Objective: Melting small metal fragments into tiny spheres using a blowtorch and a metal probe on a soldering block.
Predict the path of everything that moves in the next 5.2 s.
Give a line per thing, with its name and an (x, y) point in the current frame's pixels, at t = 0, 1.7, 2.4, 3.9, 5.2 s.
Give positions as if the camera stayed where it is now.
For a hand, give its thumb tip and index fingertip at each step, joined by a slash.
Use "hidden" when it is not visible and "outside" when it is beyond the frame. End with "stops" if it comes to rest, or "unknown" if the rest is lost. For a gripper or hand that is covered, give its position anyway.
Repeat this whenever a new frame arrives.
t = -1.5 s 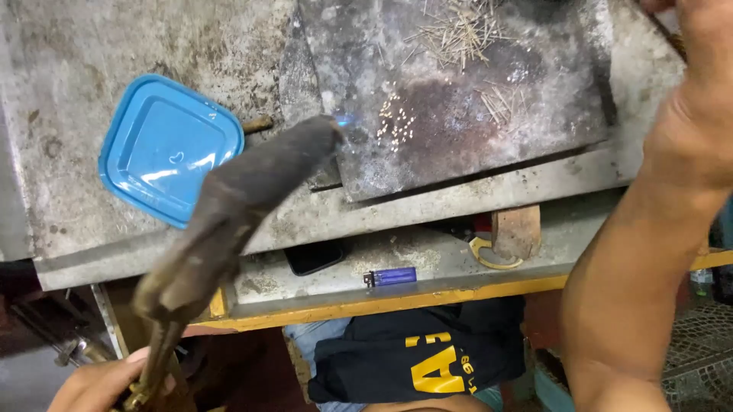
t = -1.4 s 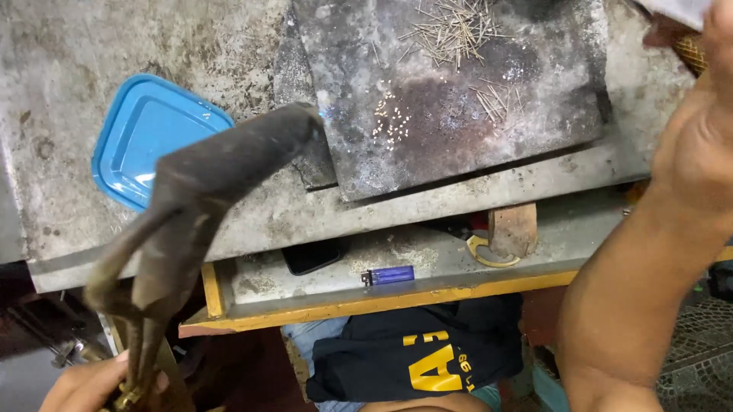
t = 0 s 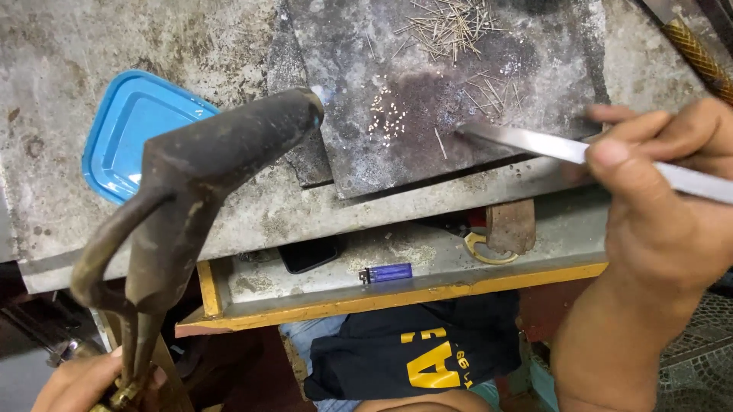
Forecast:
brass blowtorch: (166, 240) (218, 239) (331, 233) (333, 217) (228, 207)
long steel tweezers: (601, 158) hidden (594, 143) (582, 141) (592, 108)
thin metal wire piece: (440, 142) (440, 142) (446, 109) (441, 145) (441, 145)
left hand: (161, 404)/(165, 359) (166, 406)/(167, 333) (209, 336)/(239, 293) (226, 323)/(245, 276) (153, 360)/(182, 304)

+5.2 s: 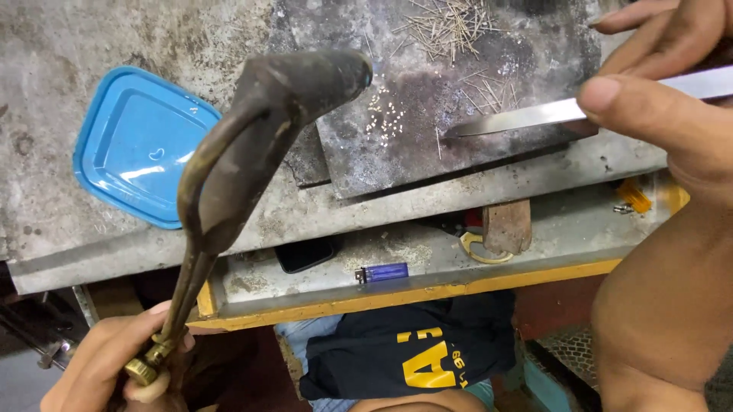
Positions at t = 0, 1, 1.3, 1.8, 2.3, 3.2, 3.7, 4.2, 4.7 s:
brass blowtorch: (223, 206) (309, 221) (314, 211) (319, 207) (324, 207) (264, 213) (239, 197) (265, 206) (319, 209)
long steel tweezers: (590, 108) (599, 130) (579, 155) (575, 154) (575, 156) (640, 27) (622, 128) (619, 170) (594, 198)
thin metal wire piece: (439, 144) (445, 87) (432, 98) (430, 100) (429, 101) hidden hidden hidden hidden
left hand: (146, 361)/(177, 304) (192, 358)/(215, 292) (203, 344)/(221, 278) (211, 337)/(227, 275) (216, 338)/(231, 274) (148, 365)/(189, 288) (150, 340)/(176, 298) (171, 327)/(196, 293) (209, 352)/(224, 286)
right hand: (582, 76)/(598, 99) (607, 112)/(637, 129) (571, 132)/(601, 154) (565, 132)/(592, 155) (562, 133)/(596, 158) (668, 79)/(663, 73) (587, 120)/(656, 111) (571, 140)/(623, 163) (584, 179)/(621, 195)

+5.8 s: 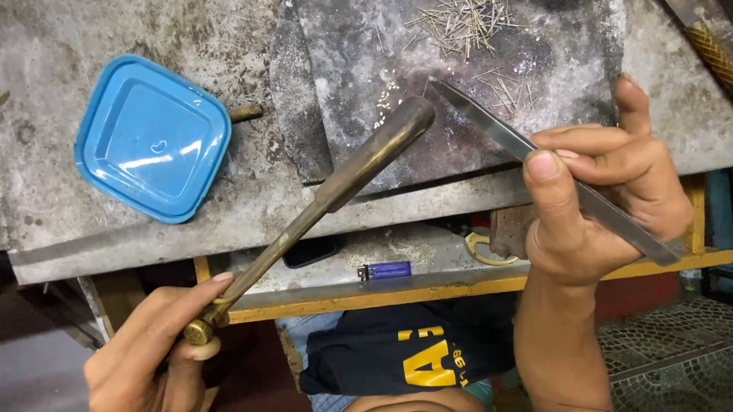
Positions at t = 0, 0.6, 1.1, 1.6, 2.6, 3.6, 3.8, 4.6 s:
brass blowtorch: (323, 203) (324, 201) (316, 202) (227, 188) (336, 201) (321, 206) (321, 208) (315, 200)
long steel tweezers: (552, 172) (548, 170) (560, 167) (674, 20) (635, 155) (601, 181) (594, 191) (606, 201)
left hand: (205, 340)/(224, 277) (206, 335)/(227, 275) (194, 324)/(219, 278) (150, 349)/(175, 293) (211, 330)/(231, 283) (196, 333)/(222, 284) (196, 333)/(221, 284) (182, 334)/(219, 290)
right hand: (546, 151)/(573, 177) (541, 149)/(567, 178) (559, 149)/(585, 172) (654, 56)/(685, 38) (660, 158)/(690, 159) (596, 177)/(635, 180) (583, 190)/(631, 194) (604, 193)/(641, 215)

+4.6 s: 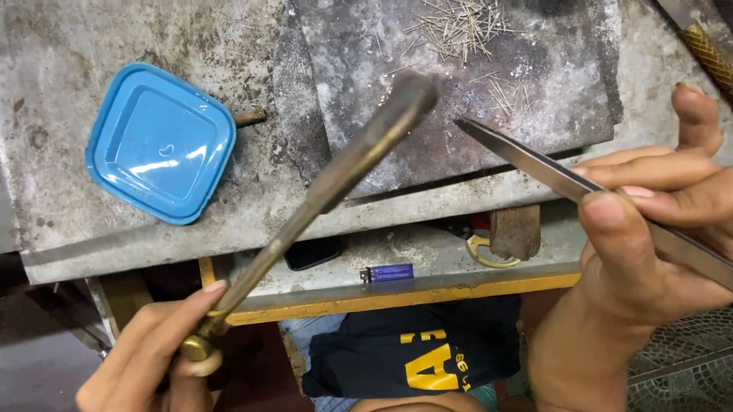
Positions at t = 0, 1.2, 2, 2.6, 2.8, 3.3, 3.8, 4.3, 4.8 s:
brass blowtorch: (317, 200) (279, 206) (325, 189) (334, 180) (334, 177) (333, 177) (303, 190) (239, 184) (240, 185)
long steel tweezers: (601, 200) hidden (581, 154) (565, 154) (565, 156) (561, 157) (622, 142) (677, 70) (650, 129)
left hand: (187, 330)/(223, 288) (154, 354)/(193, 296) (209, 334)/(226, 270) (221, 320)/(233, 258) (220, 320)/(233, 258) (220, 319)/(233, 256) (183, 317)/(212, 275) (176, 361)/(179, 286) (162, 365)/(170, 291)

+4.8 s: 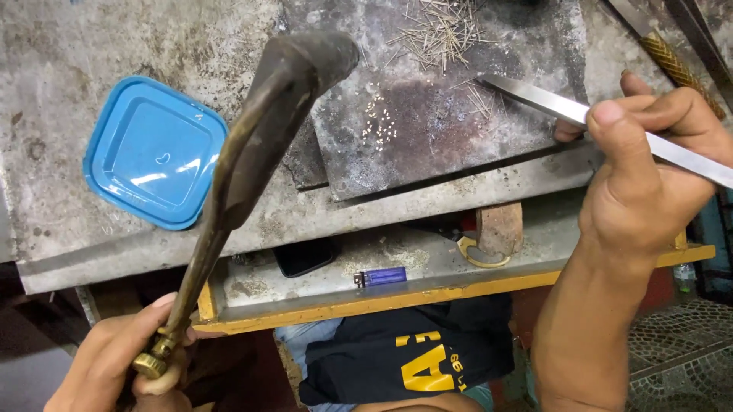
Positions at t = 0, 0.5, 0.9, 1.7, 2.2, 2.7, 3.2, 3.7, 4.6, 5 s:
brass blowtorch: (235, 192) (284, 197) (296, 184) (324, 182) (323, 181) (327, 180) (231, 177) (230, 185) (328, 194) (333, 195)
long steel tweezers: (613, 128) (610, 120) (582, 125) (570, 132) (566, 134) (564, 134) (705, 15) (617, 125) (611, 150) (589, 177)
left hand: (159, 370)/(167, 296) (177, 330)/(201, 287) (193, 318)/(212, 272) (223, 325)/(233, 262) (223, 320)/(234, 258) (225, 318)/(236, 258) (157, 354)/(175, 285) (155, 369)/(171, 293) (215, 337)/(232, 276) (222, 336)/(236, 276)
right hand: (598, 105)/(624, 135) (614, 104)/(646, 124) (577, 102)/(604, 128) (561, 109)/(586, 133) (555, 110)/(582, 134) (554, 109)/(581, 131) outside/(661, 5) (582, 114)/(639, 120) (623, 133)/(641, 150) (585, 162)/(620, 176)

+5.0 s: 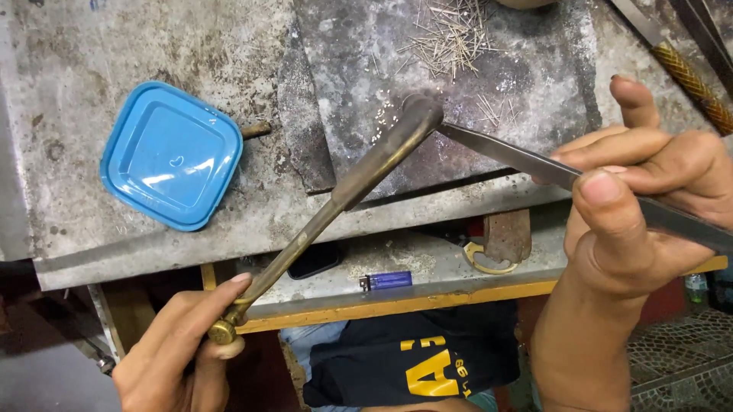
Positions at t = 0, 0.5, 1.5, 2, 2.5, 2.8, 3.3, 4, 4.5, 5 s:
brass blowtorch: (340, 200) (324, 190) (328, 182) (326, 182) (269, 186) (268, 188) (307, 198) (341, 207) (272, 209) (314, 215)
long steel tweezers: (596, 187) (552, 160) (531, 158) (536, 157) (675, 14) (623, 113) (628, 104) (608, 169) (585, 160) (573, 191)
thin metal wire piece: hidden hidden hidden hidden hidden hidden hidden (447, 130) (422, 116) (421, 114)
left hand: (230, 337)/(244, 278) (217, 331)/(235, 268) (230, 316)/(240, 259) (223, 315)/(238, 260) (177, 324)/(198, 284) (180, 332)/(198, 285) (208, 351)/(220, 284) (225, 340)/(244, 283) (169, 361)/(197, 301) (191, 339)/(222, 298)
right hand: (592, 172)/(628, 186) (544, 135)/(565, 160) (521, 135)/(539, 165) (531, 133)/(547, 164) (670, 24)/(701, 8) (614, 123)/(643, 103) (616, 109)/(640, 98) (600, 152)/(628, 162) (550, 148)/(597, 156) (526, 159)/(568, 195)

